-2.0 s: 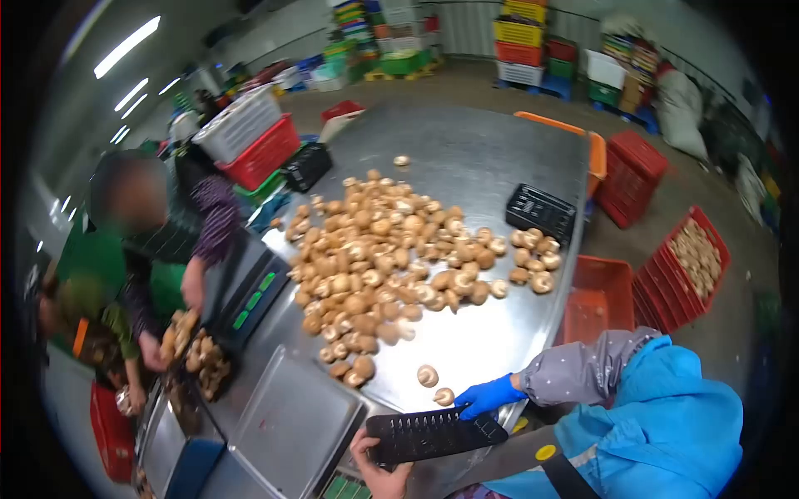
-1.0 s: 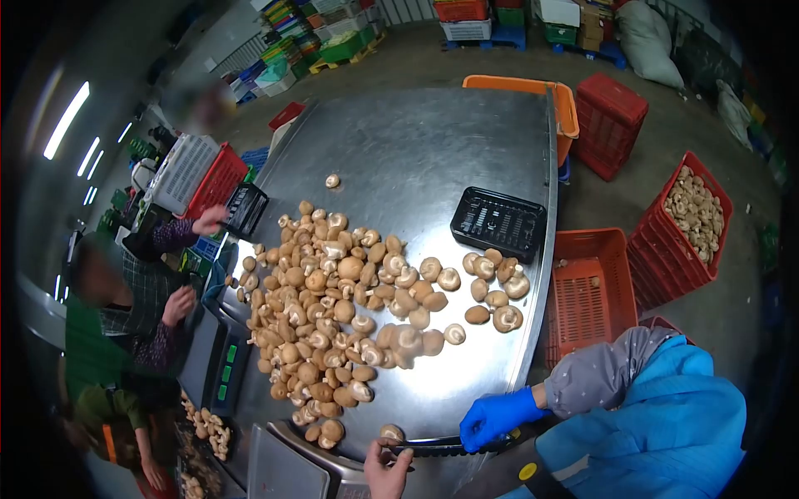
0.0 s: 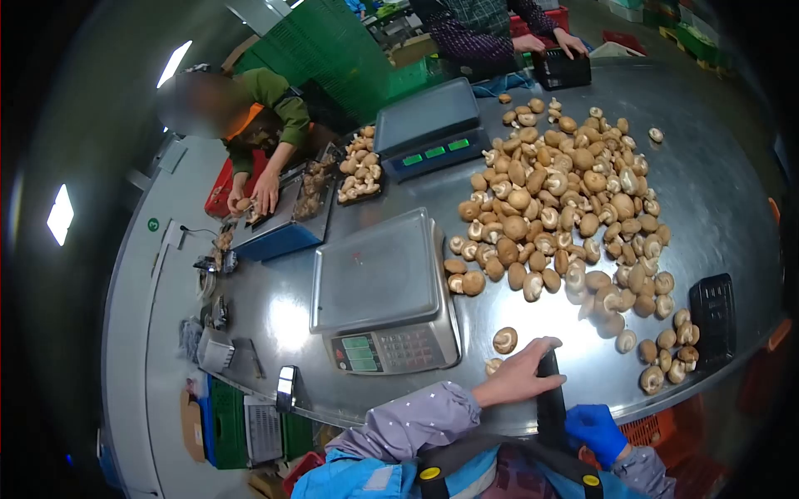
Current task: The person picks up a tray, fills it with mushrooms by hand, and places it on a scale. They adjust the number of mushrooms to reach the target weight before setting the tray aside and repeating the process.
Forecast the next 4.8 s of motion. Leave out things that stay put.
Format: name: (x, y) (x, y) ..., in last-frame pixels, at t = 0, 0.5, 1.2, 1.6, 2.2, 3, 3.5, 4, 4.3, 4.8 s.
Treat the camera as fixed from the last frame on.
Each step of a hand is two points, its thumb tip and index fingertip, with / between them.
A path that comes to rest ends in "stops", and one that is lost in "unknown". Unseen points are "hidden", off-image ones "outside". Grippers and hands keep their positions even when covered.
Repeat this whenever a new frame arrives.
black plastic tray: (551, 399) (551, 403) (475, 403) (526, 312) (526, 271) (489, 292) (390, 290) stops
black plastic tray: (551, 399) (606, 348) (632, 352) (630, 343) (616, 350) stops
brown mushroom with white stem: hidden hidden hidden hidden hidden hidden hidden hidden (355, 297) (458, 387)
left hand: (562, 381)/(560, 345) (512, 388)/(511, 371) (427, 406)/(435, 395) (484, 326)/(487, 314) (520, 276)/(513, 261) (455, 336)/(452, 303) (344, 310)/(344, 289) (339, 289)/(336, 272) (336, 310)/(333, 299) (416, 397)/(429, 389)
right hand: (566, 425)/(563, 426) (627, 378)/(628, 383) (644, 340)/(651, 320) (619, 287)/(620, 275) (531, 243)/(531, 215) (501, 339)/(511, 294) (434, 345)/(434, 323) (450, 366)/(450, 356) (449, 377)/(450, 361) (433, 403)/(432, 373)

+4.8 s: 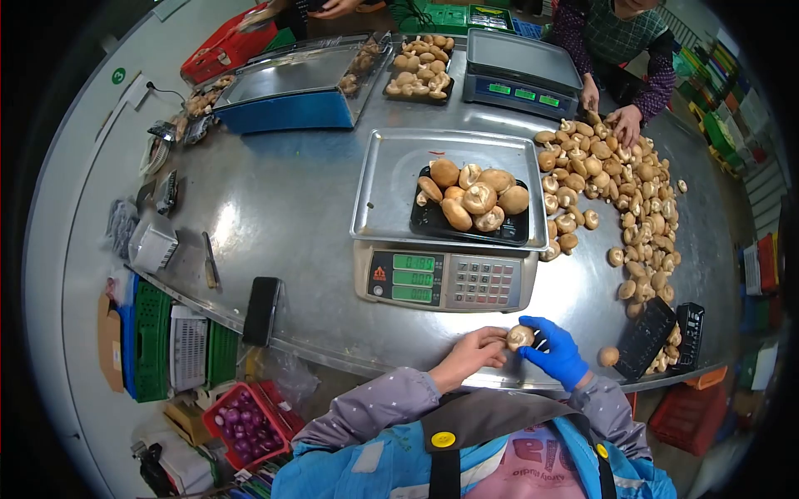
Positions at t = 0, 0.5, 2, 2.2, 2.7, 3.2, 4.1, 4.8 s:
black plastic tray: (471, 208) (471, 208) (471, 208) (471, 208) (428, 157) (320, 85) (286, 71) (286, 71)
black plastic tray: (645, 338) (645, 338) (645, 338) (645, 338) (645, 338) (645, 338) (672, 301) (642, 324)
brown mushroom with white stem: (519, 337) (556, 276) (552, 275) (552, 275) (552, 275) (552, 275) (552, 275) hidden
left hand: (500, 344)/(507, 336) (414, 218)/(412, 201) (356, 222)/(350, 206) (397, 218)/(393, 200) (372, 175)/(368, 154) (313, 108)/(311, 104) (545, 225)/(534, 208) (634, 307)/(632, 303)
right hand: (521, 352)/(524, 318) (556, 300)/(563, 274) (574, 267)/(579, 244) (548, 234)/(552, 211) (499, 189)/(509, 158) (592, 272)/(592, 265) (656, 331)/(656, 329) (679, 355)/(684, 357)

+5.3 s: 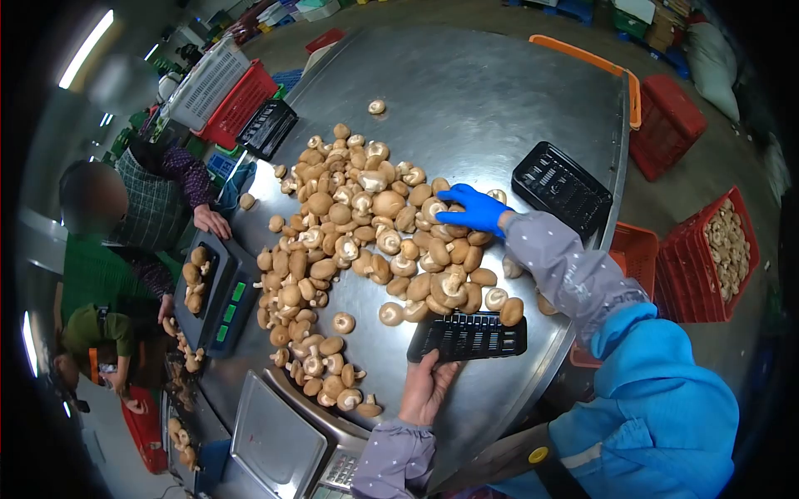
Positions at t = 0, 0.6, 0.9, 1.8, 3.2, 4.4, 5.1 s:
black plastic tray: (468, 337) (456, 353) (432, 371) (327, 441) (273, 469) (273, 469) (276, 453)
large brown mushroom: hidden hidden hidden (340, 389) (300, 450) (394, 404) (394, 404)
left hand: (433, 351)/(440, 345) (432, 373)/(429, 362) (431, 401)/(427, 386) (337, 475)/(322, 453) (284, 492)/(268, 484) outside (287, 484)/(278, 471)
right hand: (443, 220)/(442, 195) (436, 333)/(418, 301) (456, 366)/(441, 334) (314, 465)/(292, 439) (274, 496)/(262, 486) (302, 455)/(288, 448) (292, 454)/(272, 423)

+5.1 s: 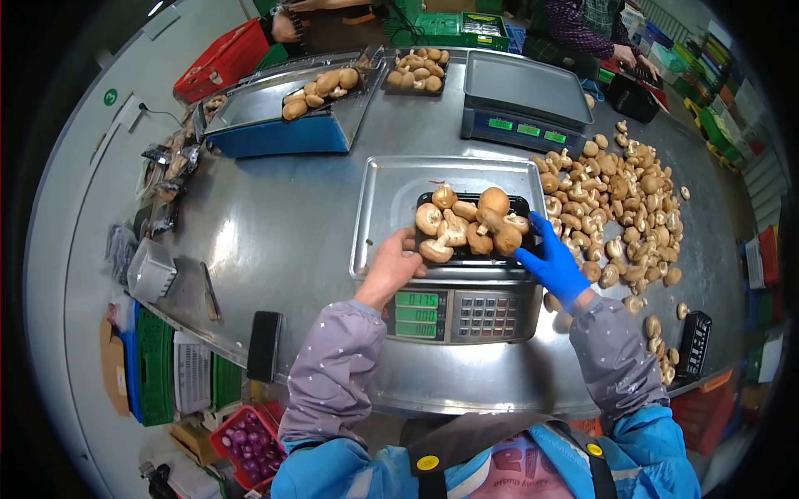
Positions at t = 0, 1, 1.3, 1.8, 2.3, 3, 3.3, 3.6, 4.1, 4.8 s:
black plastic tray: (474, 228) (307, 189) (316, 194) (320, 195) (334, 188) stops
black plastic tray: (694, 344) (694, 344) (694, 344) (694, 344) (695, 346) (698, 346) (630, 352) (587, 384) (567, 384) (575, 302)
left hand: (416, 257)/(415, 235) (281, 222)/(278, 209) (290, 223)/(291, 215) (304, 230)/(299, 218) (462, 202)/(454, 187) (603, 313)/(599, 300) (633, 351)/(625, 352) (570, 375)/(571, 376) (543, 390)/(542, 393) (559, 314)/(563, 314)
right hand: (519, 253)/(534, 215) (570, 271)/(578, 238) (621, 311)/(630, 289) (676, 363)/(690, 357) (686, 360)/(688, 361) (693, 358)/(693, 360) (640, 394)/(644, 382) (664, 380)/(684, 352) (621, 368)/(646, 334) (537, 179)/(531, 157)

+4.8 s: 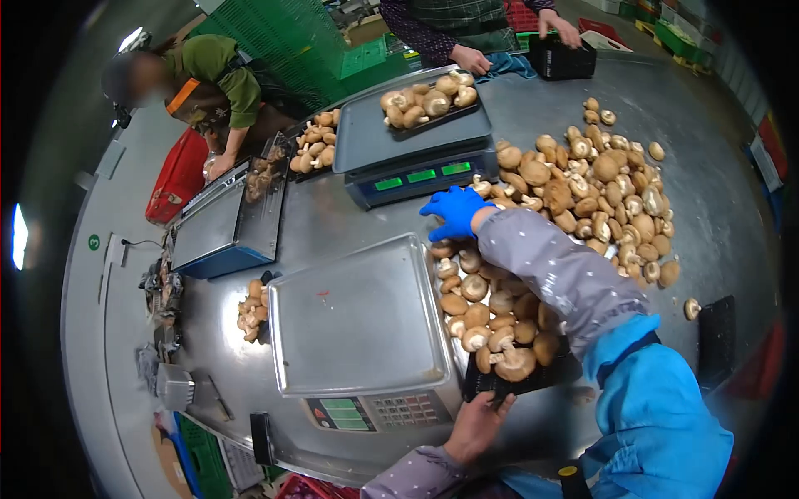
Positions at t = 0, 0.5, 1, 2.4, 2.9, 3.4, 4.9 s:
black plastic tray: (522, 364) (527, 358) (534, 389) (475, 391) (370, 341) stops
large round brown mushroom: hidden hidden (522, 365) (485, 377) (529, 360) (537, 349) (508, 406)
left hand: (489, 392)/(498, 389) (499, 386)/(498, 381) (499, 415)/(503, 405) (425, 434)/(432, 403) (326, 379)/(325, 354) (252, 423)/(246, 411) (367, 355)/(354, 329)
right hand: (435, 240)/(426, 213) (482, 270)/(479, 248) (542, 343)/(537, 319) (482, 421)/(478, 356) (524, 379)/(531, 337) (529, 376)/(535, 337) (501, 428)/(507, 394)

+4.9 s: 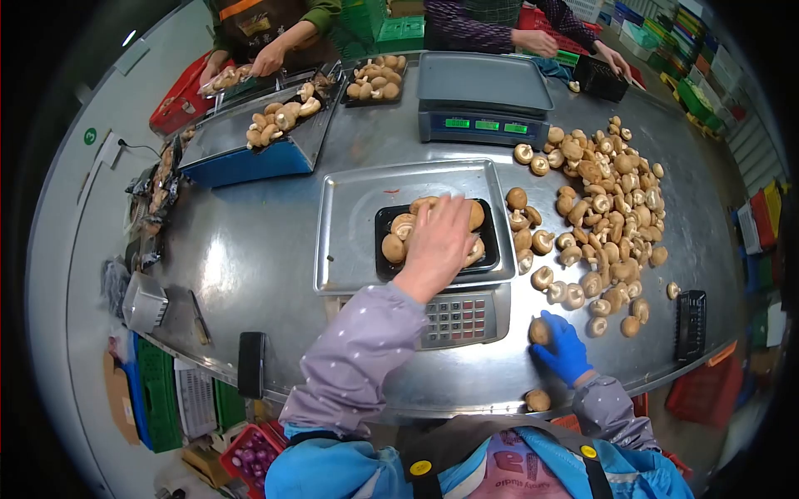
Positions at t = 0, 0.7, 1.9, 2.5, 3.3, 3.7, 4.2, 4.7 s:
black plastic tray: (437, 238) (437, 238) (263, 214) (276, 222) (298, 223) stops
handful of brown mushrooms: (524, 228) (524, 228) (522, 218) (524, 262) (526, 318) (513, 302) (575, 326) (612, 312)
left hand: (471, 231)/(465, 204) (332, 245)/(324, 227) (246, 252)/(235, 236) (257, 261)/(250, 253) (381, 312)/(377, 294) (517, 381)/(510, 352) (564, 386)/(569, 338) (599, 362)/(613, 321)
right hand: (537, 349)/(547, 313) (540, 281)/(542, 246) (512, 189)/(511, 178) (514, 256)/(512, 240) (517, 322)/(514, 294) (511, 310)/(506, 282) (574, 311)/(571, 294) (685, 338)/(693, 331)

